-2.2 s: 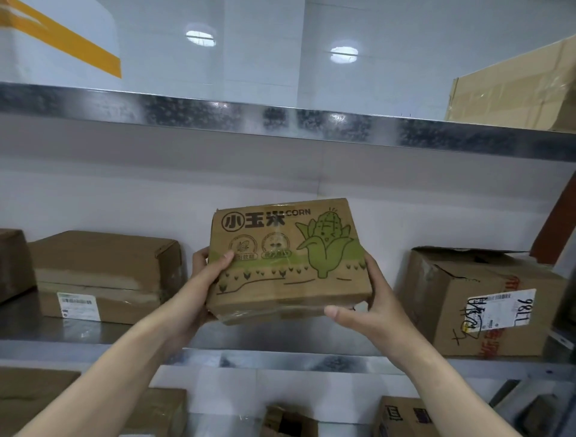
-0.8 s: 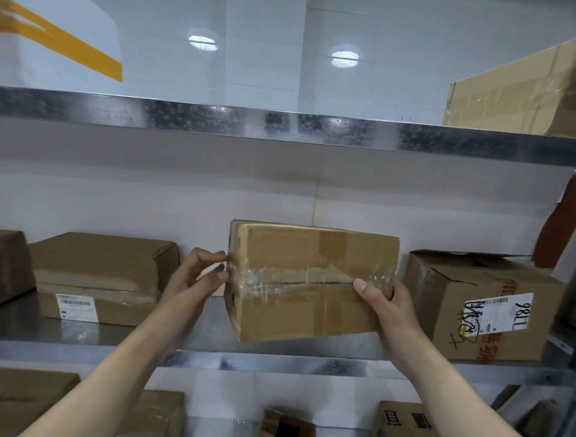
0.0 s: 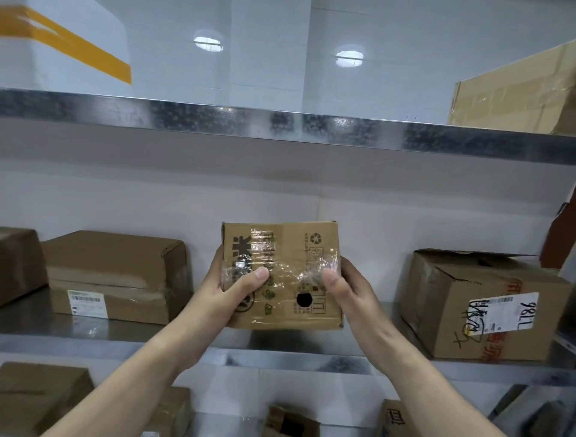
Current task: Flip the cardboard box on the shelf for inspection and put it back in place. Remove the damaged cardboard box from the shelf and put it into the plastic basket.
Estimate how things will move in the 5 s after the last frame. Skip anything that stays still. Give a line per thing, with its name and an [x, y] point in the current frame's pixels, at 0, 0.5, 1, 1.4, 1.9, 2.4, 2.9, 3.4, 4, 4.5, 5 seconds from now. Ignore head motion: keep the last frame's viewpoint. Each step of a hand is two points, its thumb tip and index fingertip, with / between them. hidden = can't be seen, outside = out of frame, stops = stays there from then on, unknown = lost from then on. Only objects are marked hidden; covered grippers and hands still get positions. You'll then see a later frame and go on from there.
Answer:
cardboard box with green corn print: [282, 275] [288, 286] [290, 273] [277, 273] [308, 281] [315, 271] [295, 276] [299, 272] [295, 282] [291, 288] [286, 291]
left hand: [263, 272]/[257, 244] [268, 283]/[258, 247] [218, 257]/[253, 242] [238, 251]/[255, 257] [283, 312]/[267, 270] [267, 314]/[267, 250] [238, 280]/[240, 261] [218, 250]/[230, 270] [229, 284]/[238, 266] [232, 290]/[235, 287] [255, 241]/[259, 212]
right hand: [320, 271]/[310, 256] [314, 288]/[317, 268] [325, 306]/[336, 247] [327, 290]/[333, 282] [332, 283]/[346, 256] [348, 277]/[384, 231] [368, 270]/[348, 270] [373, 268]/[347, 276] [361, 280]/[350, 255] [356, 273]/[338, 270] [378, 251]/[366, 236]

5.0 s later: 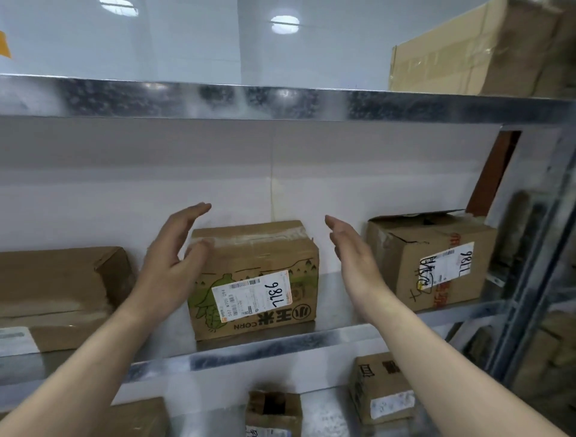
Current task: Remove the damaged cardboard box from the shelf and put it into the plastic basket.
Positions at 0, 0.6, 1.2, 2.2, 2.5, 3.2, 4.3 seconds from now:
torn cardboard box with red-printed tape: [432, 261] [432, 261] [447, 257] [464, 265] [464, 268] [480, 308] outside
left hand: [209, 236]/[209, 203] [372, 226]/[374, 200] [395, 232]/[398, 226] [395, 229]/[390, 239] [395, 232]/[399, 241] [370, 270]/[383, 256] [557, 435]/[570, 421]
right hand: [338, 226]/[325, 213] [498, 204]/[484, 192] [509, 223]/[476, 234] [526, 234]/[492, 251] [521, 234]/[480, 248] [556, 266]/[506, 275] outside

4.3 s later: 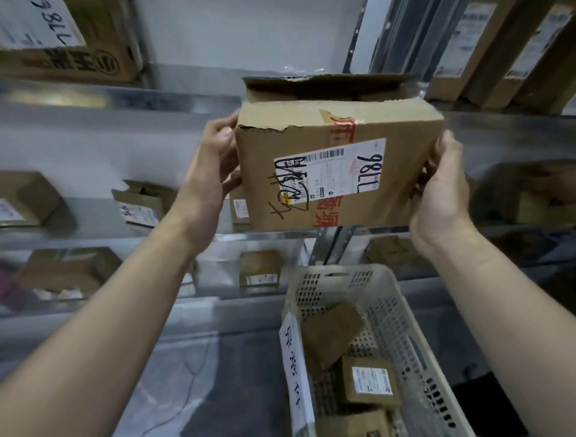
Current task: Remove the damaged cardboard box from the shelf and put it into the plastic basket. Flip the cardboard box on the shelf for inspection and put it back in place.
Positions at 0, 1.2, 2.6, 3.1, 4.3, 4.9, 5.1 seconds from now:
torn cardboard box with red-printed tape: [333, 158] [353, 299] [338, 309] [338, 309] hidden hidden hidden
left hand: [226, 129]/[249, 125] [311, 286]/[318, 286] [311, 271]/[302, 254] [260, 188]/[249, 153] unknown
right hand: [451, 131]/[409, 134] [393, 289]/[379, 289] [360, 275]/[360, 264] [334, 183]/[333, 157] unknown

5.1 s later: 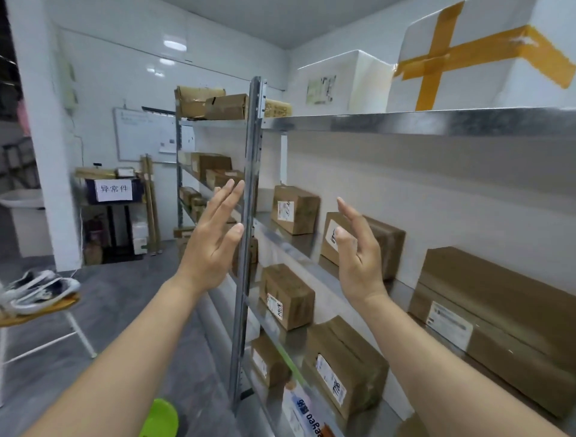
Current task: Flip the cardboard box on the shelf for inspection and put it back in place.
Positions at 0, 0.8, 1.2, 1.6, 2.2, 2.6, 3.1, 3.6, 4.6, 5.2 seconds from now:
cardboard box with steam iron drawing: [286, 296] [286, 296] [286, 296] [286, 296] [286, 296] [286, 296] [283, 295] [284, 299] [279, 285] [281, 295]
left hand: [238, 220]/[240, 182] [243, 186]/[247, 169] [252, 182]/[259, 170] [256, 190]/[263, 177] [248, 246]/[254, 233] [256, 276]/[262, 263] [265, 276]/[268, 273] [255, 282]/[268, 275] [249, 279]/[268, 270] [254, 284]/[267, 276]
right hand: [339, 226]/[337, 199] [282, 191]/[286, 178] [285, 191]/[288, 181] [277, 192]/[286, 184] [260, 259]/[268, 248] [281, 297]/[289, 286] [282, 300]/[299, 295] [289, 306]/[297, 304] [273, 312]/[287, 300] [279, 311]/[293, 304]

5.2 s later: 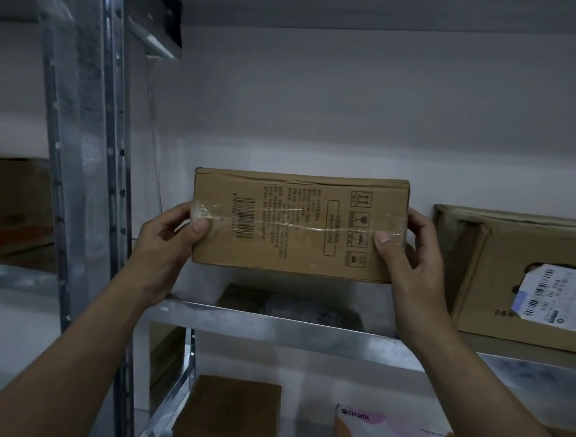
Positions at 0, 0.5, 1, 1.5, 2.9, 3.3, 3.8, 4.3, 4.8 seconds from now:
cardboard box with steam iron drawing: [300, 225] [305, 215] [302, 233] [305, 229] [291, 195] [305, 235] [316, 241] [301, 236] [310, 141]
left hand: [206, 220]/[212, 203] [215, 233]/[214, 201] [224, 226]/[218, 204] [223, 229]/[216, 198] [181, 219]/[207, 198] [249, 284]/[238, 184] [274, 282]/[242, 173] [192, 198]/[233, 191] [216, 231]/[215, 180]
right hand: [385, 236]/[394, 205] [387, 239]/[400, 199] [395, 257]/[398, 213] [386, 248]/[397, 205] [395, 226]/[387, 214] [378, 224]/[365, 227] [376, 232]/[367, 223] [387, 200]/[349, 210] [343, 239]/[364, 180]

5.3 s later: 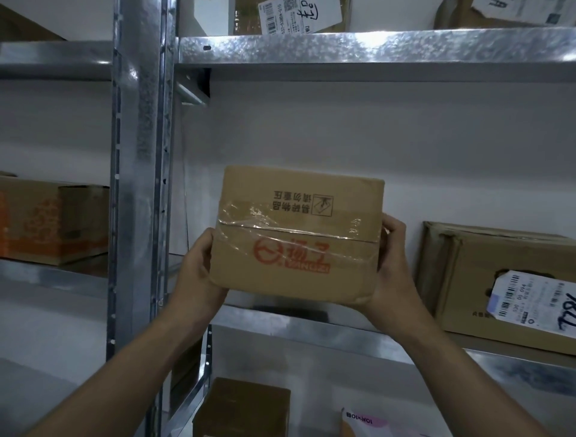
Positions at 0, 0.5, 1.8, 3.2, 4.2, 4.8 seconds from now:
cardboard box with steam iron drawing: [298, 234] [316, 219] [301, 243] [306, 250] [309, 255] [306, 254]
left hand: [249, 255]/[247, 247] [260, 248]/[235, 219] [246, 245]/[245, 221] [255, 255]/[257, 229] [262, 243]/[251, 225] [259, 239]/[249, 227]
right hand: [318, 287]/[361, 216] [339, 253]/[342, 231] [347, 258]/[363, 227] [356, 258]/[360, 236] [347, 262]/[361, 238] [345, 260]/[358, 238]

